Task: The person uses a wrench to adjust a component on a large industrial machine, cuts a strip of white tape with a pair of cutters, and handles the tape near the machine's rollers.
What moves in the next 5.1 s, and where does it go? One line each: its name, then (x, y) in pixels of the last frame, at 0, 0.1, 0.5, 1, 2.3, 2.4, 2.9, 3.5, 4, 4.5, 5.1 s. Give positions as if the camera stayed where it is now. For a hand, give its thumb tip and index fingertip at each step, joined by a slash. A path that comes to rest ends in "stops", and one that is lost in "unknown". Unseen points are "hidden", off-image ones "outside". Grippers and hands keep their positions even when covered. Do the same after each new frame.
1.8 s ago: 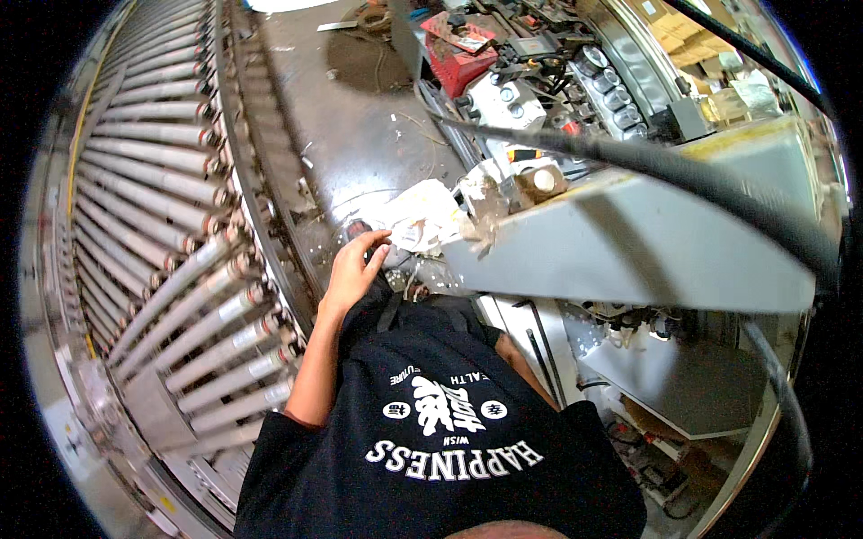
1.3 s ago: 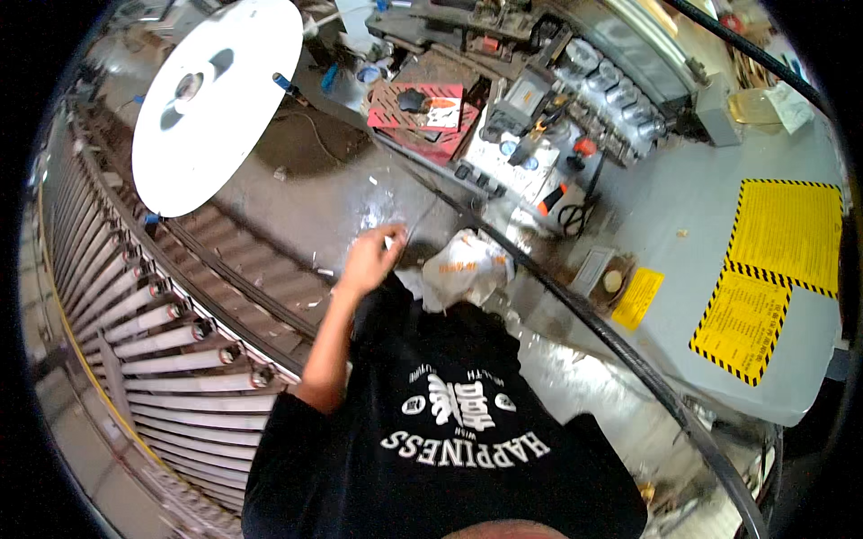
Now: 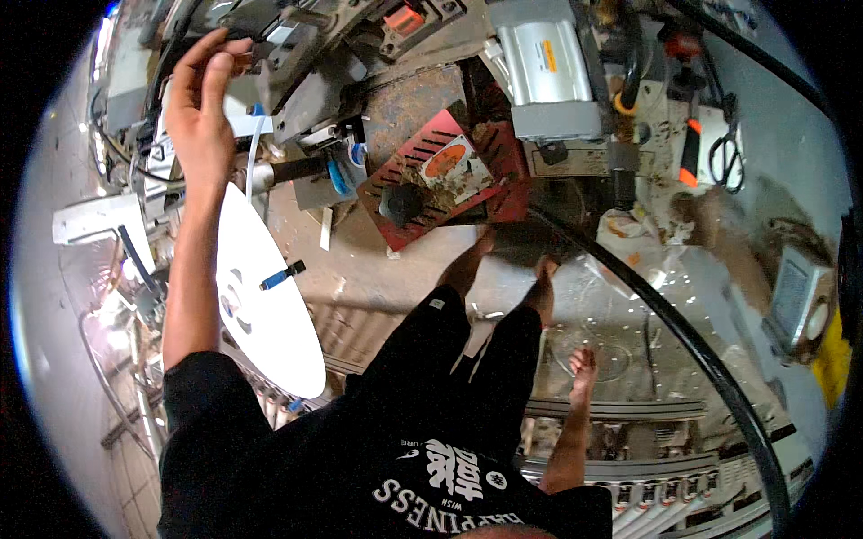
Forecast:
silver ring wrench: hidden hidden outside outside (330, 33) (329, 33) (269, 28) (277, 35) stops
left hand: (223, 56)/(227, 32) (220, 32)/(223, 11) (214, 9)/outside (234, 13)/outside (250, 124)/(252, 54) (245, 124)/(253, 62) (220, 112)/(225, 79) (223, 66)/(228, 54) (282, 4)/(303, 11) (283, 23)/(322, 56) (288, 27)/(337, 42)
right hand: (587, 348)/(579, 344) (580, 345)/(573, 339) (545, 327)/(544, 322) (538, 310)/(537, 306) (469, 281)/(473, 275) (468, 281)/(474, 275) (470, 283)/(474, 276) (487, 278)/(487, 274) (336, 112)/(393, 61) (347, 152)/(375, 93) (352, 168)/(378, 102)

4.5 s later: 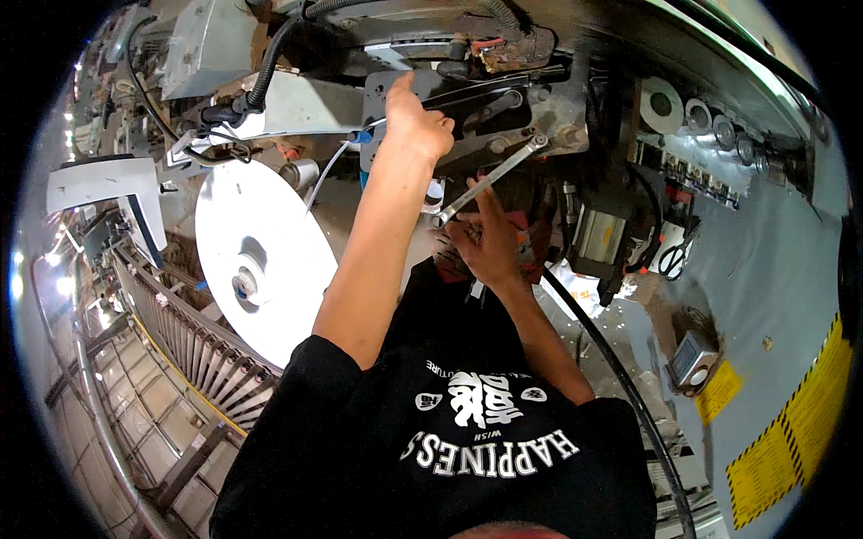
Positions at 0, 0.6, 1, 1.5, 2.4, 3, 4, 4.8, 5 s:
silver ring wrench: (492, 178) (492, 178) (492, 178) (492, 178) (492, 178) (492, 178) (522, 208) (516, 199) (499, 160)
left hand: (410, 74)/(418, 107) (410, 77)/(434, 98) (417, 75)/(445, 84) (415, 71)/(444, 80) (422, 67)/(432, 97) (466, 171)/(467, 118) (455, 248)/(458, 189) (439, 225)/(437, 169) (405, 190)/(399, 144)
right hand: (448, 226)/(474, 182) (449, 238)/(474, 189) (446, 238)/(475, 190) (448, 242)/(474, 189) (451, 241)/(474, 188) (426, 225)/(464, 179) (503, 334)/(504, 330) (491, 325)/(492, 319) (490, 324)/(493, 319)

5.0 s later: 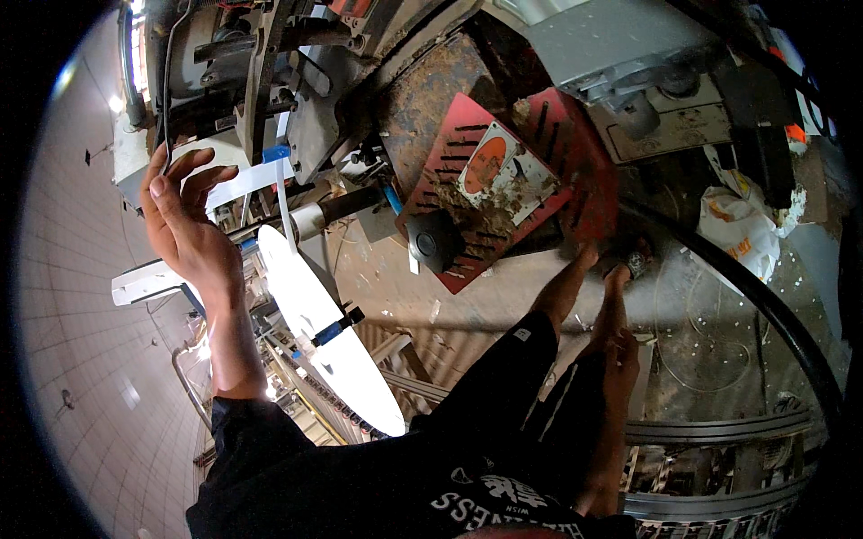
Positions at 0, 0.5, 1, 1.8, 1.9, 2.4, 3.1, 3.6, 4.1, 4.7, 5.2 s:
silver ring wrench: (166, 77) (166, 66) (165, 57) (166, 69) (170, 66) (129, 80) stops
left hand: (153, 186)/(170, 145) (151, 123)/(175, 105) (161, 90)/(169, 81) (158, 131)/(181, 115) (179, 111)/(188, 101) (194, 153)/(198, 147) (217, 115)/(241, 88) (285, 92)/(314, 82) (285, 79)/(335, 76) (296, 77)/(335, 73) (285, 74)/(318, 67)
right hand: (614, 340)/(620, 331) (616, 336)/(622, 326) (616, 337)/(620, 327) (620, 339)/(623, 328) (614, 345)/(620, 333) (356, 244)/(386, 144) (327, 122)/(362, 63) (344, 135)/(369, 81) (344, 138)/(393, 95) (343, 139)/(395, 92) (338, 135)/(399, 91)

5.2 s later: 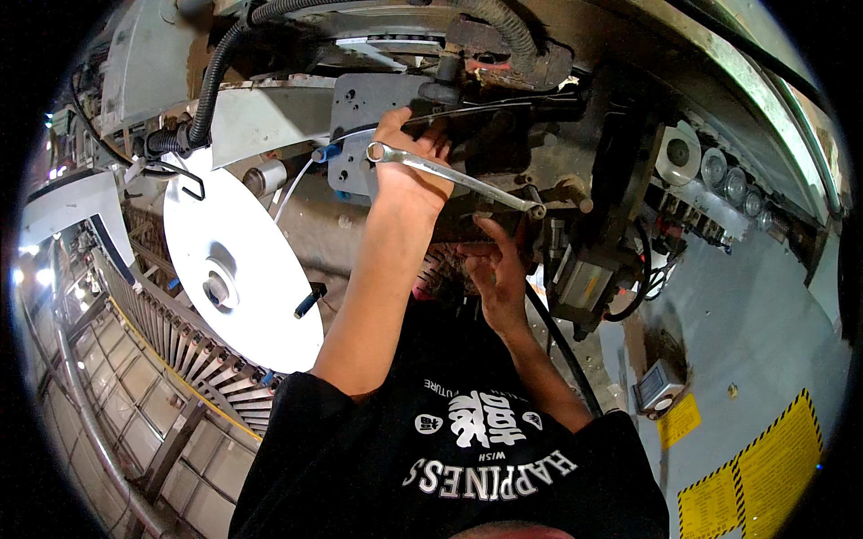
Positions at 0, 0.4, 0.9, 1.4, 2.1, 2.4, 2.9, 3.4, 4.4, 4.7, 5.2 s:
silver ring wrench: (457, 178) (457, 178) (457, 178) (457, 178) (476, 140) (476, 107) (479, 98) (487, 141) stops
left hand: (404, 109)/(422, 114) (419, 122)/(427, 121) (403, 136)/(414, 125) (303, 157)/(340, 108) (317, 66)/(366, 62) (330, 29)/(379, 30) (355, 8)/(403, 17) (348, 56)/(395, 74) (391, 87)/(413, 116) (397, 92)/(420, 111) (384, 98)/(415, 110)
right hand: (468, 260)/(483, 222) (468, 260)/(483, 220) (456, 266)/(479, 222) (432, 263)/(481, 225) (418, 299)/(460, 258) (430, 298)/(466, 259) (433, 297)/(468, 254) (432, 291)/(466, 248) (442, 256)/(479, 216) (432, 259)/(463, 217) (433, 261)/(462, 221)

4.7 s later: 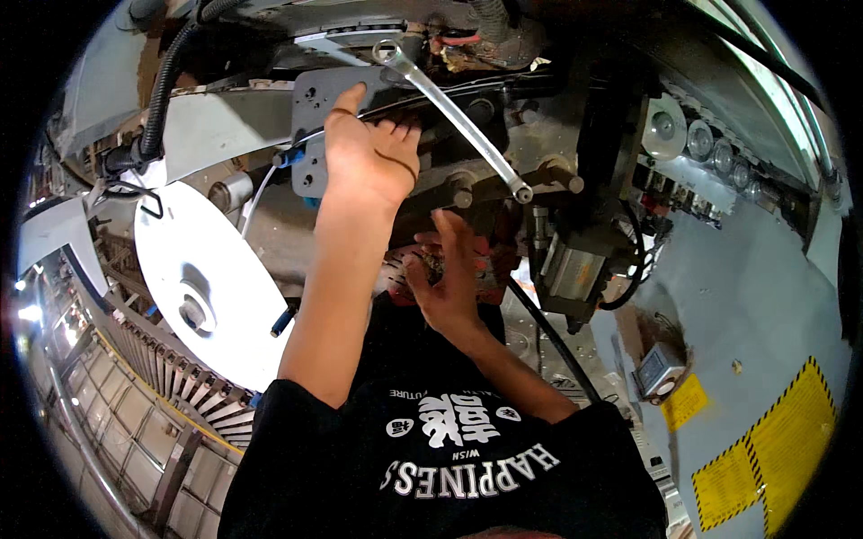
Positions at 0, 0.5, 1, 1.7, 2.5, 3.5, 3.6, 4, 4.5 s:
large roll of white tape: (198, 303) (198, 303) (198, 303) (204, 305) (221, 295) (212, 299) (211, 299) (223, 294) (224, 288)
left hand: (357, 84)/(384, 105) (343, 91)/(378, 101) (364, 82)/(392, 90) (208, 283)/(183, 278) (190, 317)/(182, 309) (238, 315)/(218, 303) (217, 293)/(198, 282) (225, 335)/(212, 327) (194, 298)/(189, 289)
right hand: (408, 261)/(438, 212) (410, 264)/(437, 217) (401, 268)/(434, 217) (426, 245)/(453, 206) (435, 237)/(477, 200) (427, 234)/(473, 198) stops

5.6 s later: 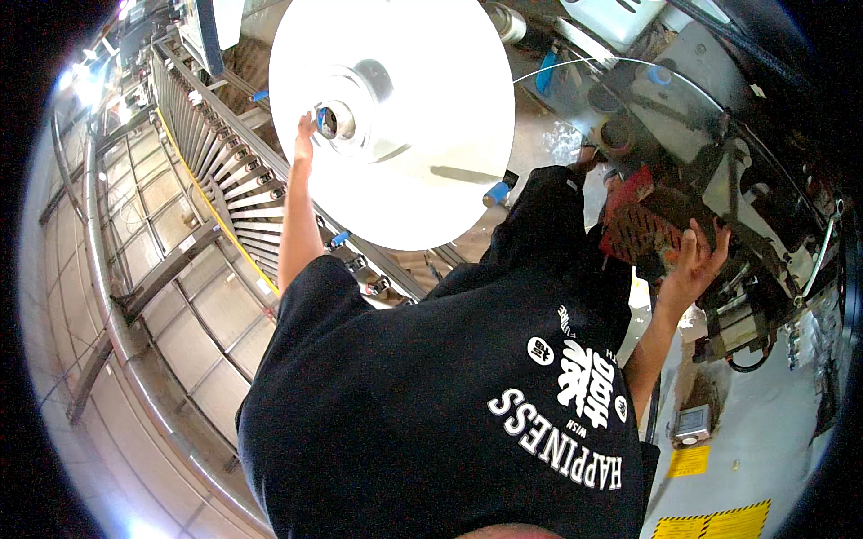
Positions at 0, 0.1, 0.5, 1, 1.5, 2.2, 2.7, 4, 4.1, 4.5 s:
large roll of white tape: (352, 115) (325, 109) (352, 108) (357, 114) (358, 107) (357, 107) (358, 103) (348, 106) (358, 107) (357, 105)
left hand: (310, 115)/(311, 110) (330, 130)/(316, 121) (376, 93)/(352, 74) (356, 144)/(336, 134) (368, 94)/(342, 78) (392, 104)/(362, 81) (383, 118)/(353, 95) (334, 139)/(324, 126) (377, 149)/(353, 131) (392, 114)/(360, 98)
right hand: (693, 236)/(724, 231) (689, 234)/(722, 232) (689, 233)/(722, 231) (687, 234)/(722, 234) (685, 229)/(723, 229) (685, 228)/(723, 226) (678, 225)/(719, 226) stops

